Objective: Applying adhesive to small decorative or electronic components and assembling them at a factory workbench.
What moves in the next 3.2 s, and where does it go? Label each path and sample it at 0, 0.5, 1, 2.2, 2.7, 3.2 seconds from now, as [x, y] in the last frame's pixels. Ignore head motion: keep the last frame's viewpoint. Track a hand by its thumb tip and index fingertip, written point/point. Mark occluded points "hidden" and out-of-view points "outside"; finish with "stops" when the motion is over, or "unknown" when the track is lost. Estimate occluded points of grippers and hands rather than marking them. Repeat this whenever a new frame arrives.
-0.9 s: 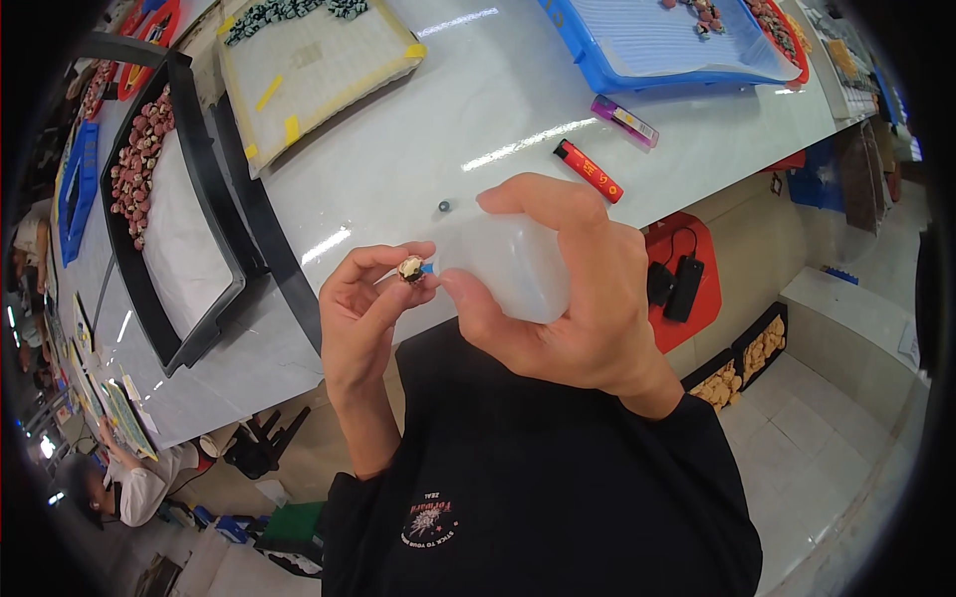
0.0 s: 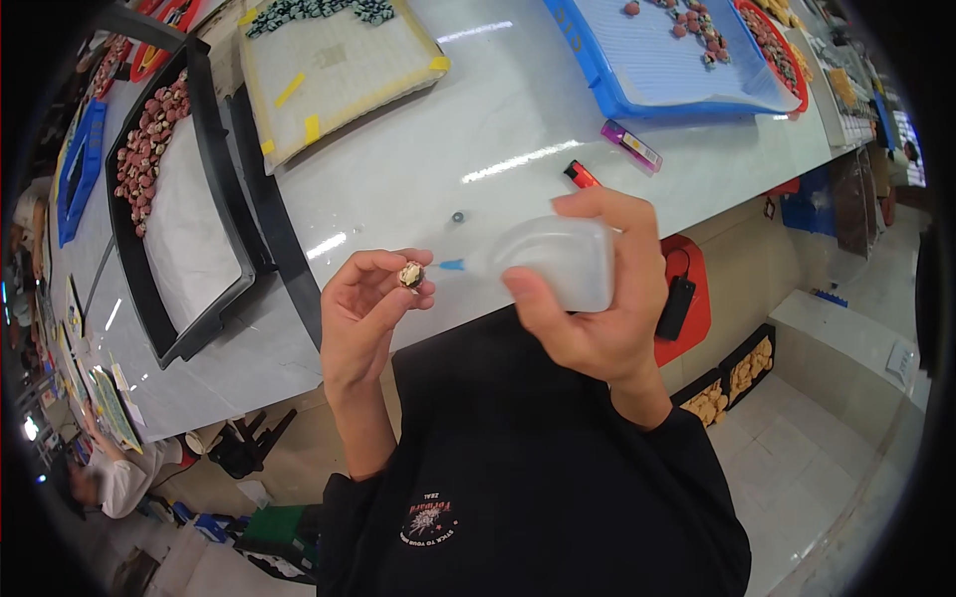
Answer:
translucent glue bottle with blue tip: [550, 264] [509, 145] [491, 154] stops
small cream and pink figurine head: [411, 275] [389, 266] [399, 262] [457, 291] [468, 309] [480, 308]
tiny gray-green figurine body: [457, 218] [457, 218] [457, 218] [470, 293] [485, 301] [502, 308]
left hand: [405, 293]/[400, 263] [380, 281]/[377, 259] [391, 278]/[386, 252] [452, 309]/[455, 273] [463, 326]/[464, 294] [469, 328]/[476, 293]
right hand: [519, 274]/[565, 207] [499, 167]/[526, 131] [475, 233]/[476, 204] [487, 297]/[486, 283] [492, 318]/[490, 306] [501, 320]/[510, 289]

